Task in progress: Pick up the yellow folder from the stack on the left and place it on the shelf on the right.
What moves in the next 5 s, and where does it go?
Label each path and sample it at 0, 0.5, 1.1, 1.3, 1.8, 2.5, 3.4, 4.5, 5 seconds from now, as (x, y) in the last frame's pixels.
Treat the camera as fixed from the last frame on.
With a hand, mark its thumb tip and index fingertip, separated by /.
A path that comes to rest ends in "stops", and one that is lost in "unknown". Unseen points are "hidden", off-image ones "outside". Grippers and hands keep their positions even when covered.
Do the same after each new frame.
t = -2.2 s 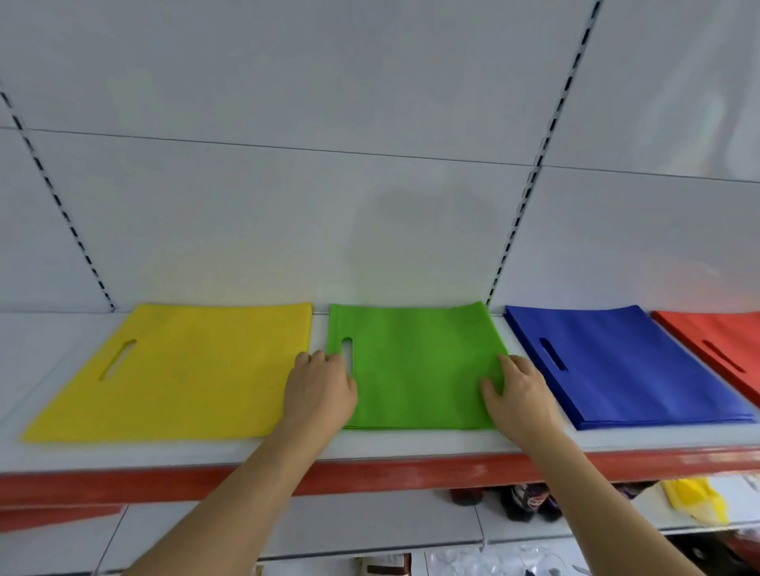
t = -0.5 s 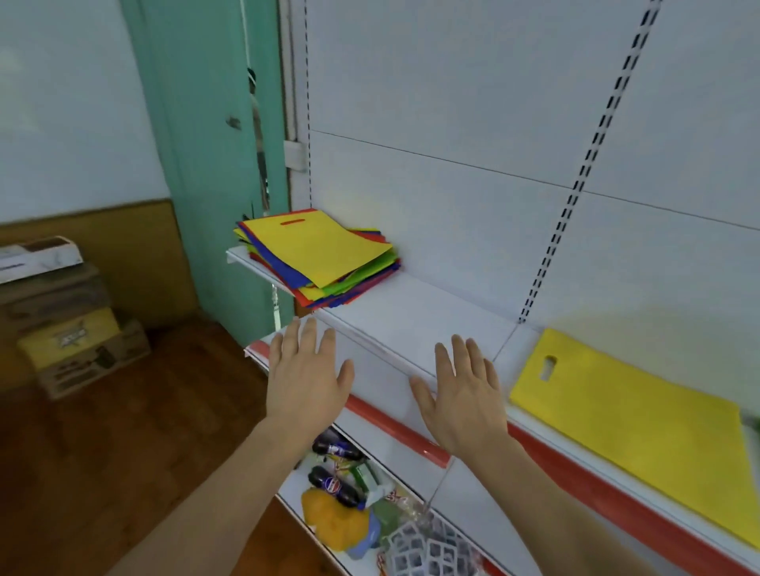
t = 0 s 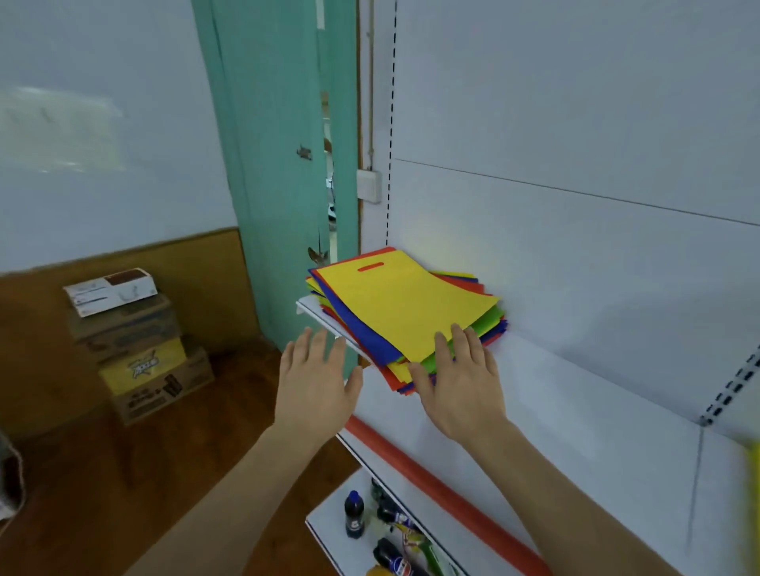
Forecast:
yellow bag-like folder: (404, 298) (404, 298) (421, 309) (423, 313) (428, 314) (466, 306) outside outside outside
left hand: (357, 364)/(341, 335) (349, 297)/(341, 279) (374, 307)/(374, 292) (375, 306)/(374, 277) (370, 308)/(377, 281) (390, 277)/(395, 257) (649, 486)/(693, 462) (733, 517)/(743, 491) outside/(720, 525)
right hand: (415, 365)/(442, 340) (393, 315)/(421, 303) (436, 333)/(465, 347) (460, 344)/(476, 346) (460, 340)/(466, 340) (493, 335)/(488, 334) unknown

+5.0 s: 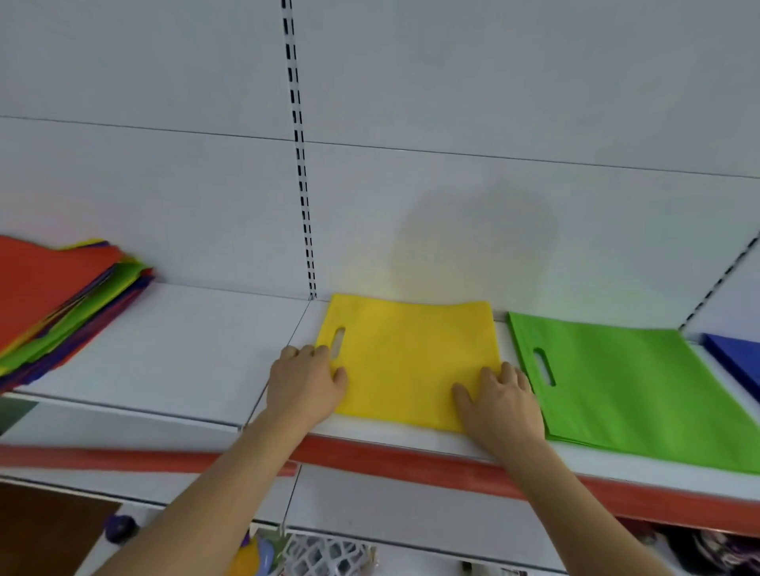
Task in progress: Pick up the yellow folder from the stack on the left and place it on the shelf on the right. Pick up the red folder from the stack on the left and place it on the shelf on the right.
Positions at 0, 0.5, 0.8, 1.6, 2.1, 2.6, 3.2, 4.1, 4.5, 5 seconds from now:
yellow bag-like folder: (410, 360) (420, 342) stops
red bag-like folder: (42, 285) (42, 285) (42, 285) (42, 285) (42, 285) outside (31, 300) (101, 307) (112, 305) (147, 281)
left hand: (338, 370)/(323, 366) (310, 360)/(283, 331) (196, 367)/(166, 333) outside outside outside outside outside outside outside
right hand: (461, 389)/(486, 388) (415, 378)/(443, 347) (302, 374)/(335, 335) outside/(50, 313) outside/(54, 288) (11, 319)/(67, 315) (64, 321)/(82, 309) (129, 332)/(141, 333) (130, 322)/(143, 314) (78, 322)/(69, 311)

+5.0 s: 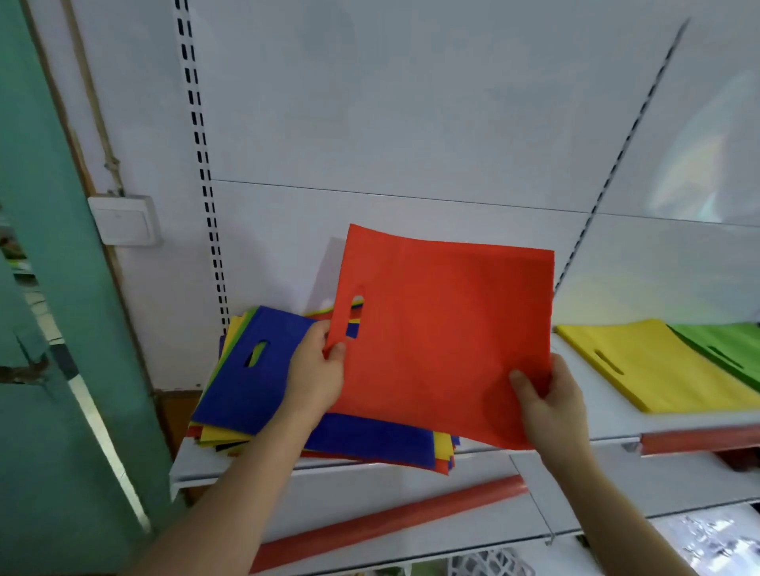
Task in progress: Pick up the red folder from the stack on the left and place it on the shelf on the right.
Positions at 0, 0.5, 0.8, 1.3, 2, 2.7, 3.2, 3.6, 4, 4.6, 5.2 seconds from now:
red bag-like folder: (442, 336) (583, 350) outside outside outside outside outside outside outside outside outside
left hand: (338, 348)/(346, 329) (453, 338)/(469, 334) (599, 371)/(611, 358) outside outside outside outside outside outside outside outside
right hand: (514, 378)/(522, 368) (663, 413)/(703, 376) outside outside outside outside outside outside outside outside outside

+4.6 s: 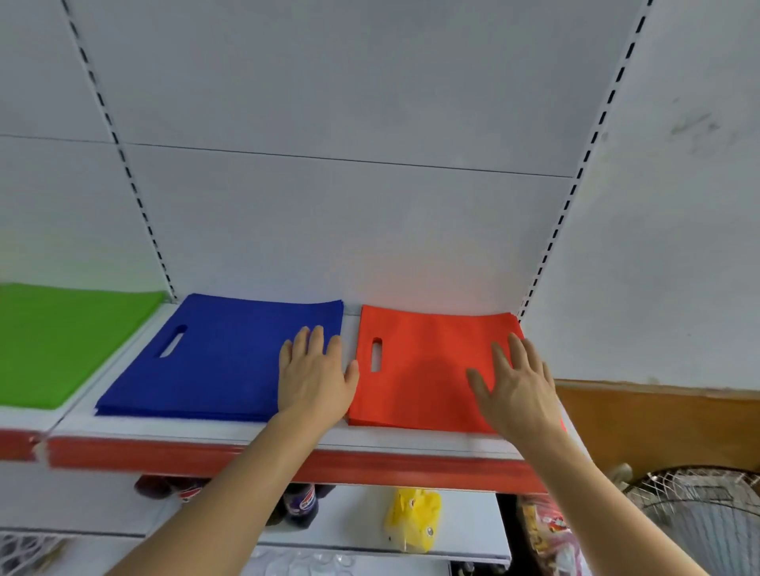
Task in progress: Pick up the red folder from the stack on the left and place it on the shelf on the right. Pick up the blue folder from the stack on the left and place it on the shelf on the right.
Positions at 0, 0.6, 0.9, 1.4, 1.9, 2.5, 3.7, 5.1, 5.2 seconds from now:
left hand: (353, 361)/(333, 336) (86, 401)/(62, 366) outside outside outside outside outside outside outside
right hand: (471, 372)/(496, 347) (180, 393)/(229, 340) outside/(23, 368) outside outside outside outside outside outside

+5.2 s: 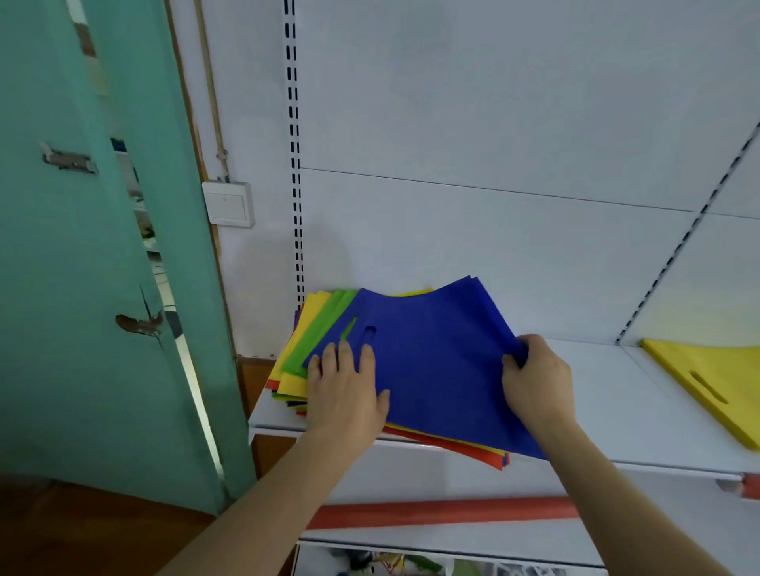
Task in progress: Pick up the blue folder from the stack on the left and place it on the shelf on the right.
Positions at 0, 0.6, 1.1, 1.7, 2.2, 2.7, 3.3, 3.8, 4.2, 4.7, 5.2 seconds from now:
blue bag-like folder: (437, 362) (485, 320) (544, 319) outside outside outside outside outside outside outside outside
left hand: (387, 388)/(364, 343) (383, 321)/(377, 296) (422, 306)/(420, 323) outside outside outside outside outside outside outside outside
right hand: (516, 360)/(513, 351) (570, 360)/(580, 361) (639, 396)/(644, 378) outside outside outside outside outside outside outside outside

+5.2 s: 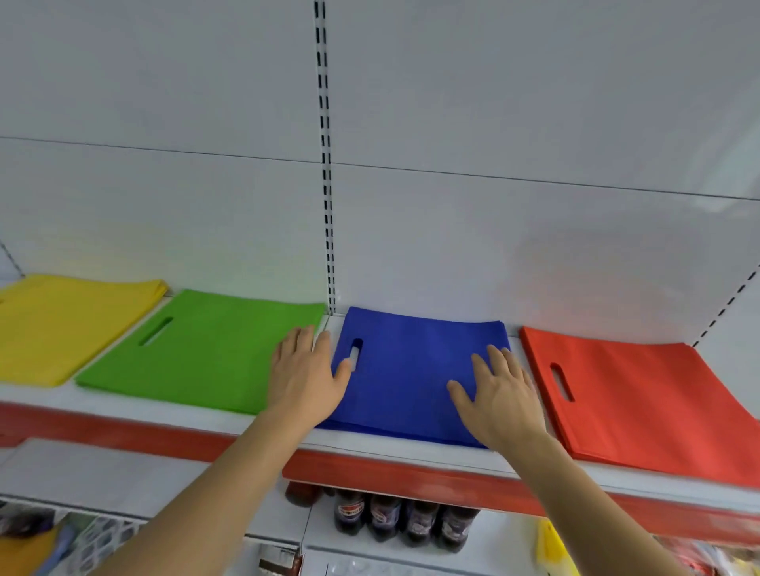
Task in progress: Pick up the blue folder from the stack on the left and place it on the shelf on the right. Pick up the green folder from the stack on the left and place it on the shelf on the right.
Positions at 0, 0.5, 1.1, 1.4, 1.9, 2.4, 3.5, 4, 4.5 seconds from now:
left hand: (344, 359)/(323, 332) (143, 365)/(118, 330) outside outside outside outside outside outside outside
right hand: (453, 383)/(478, 356) (227, 374)/(269, 334) outside outside outside outside outside outside outside

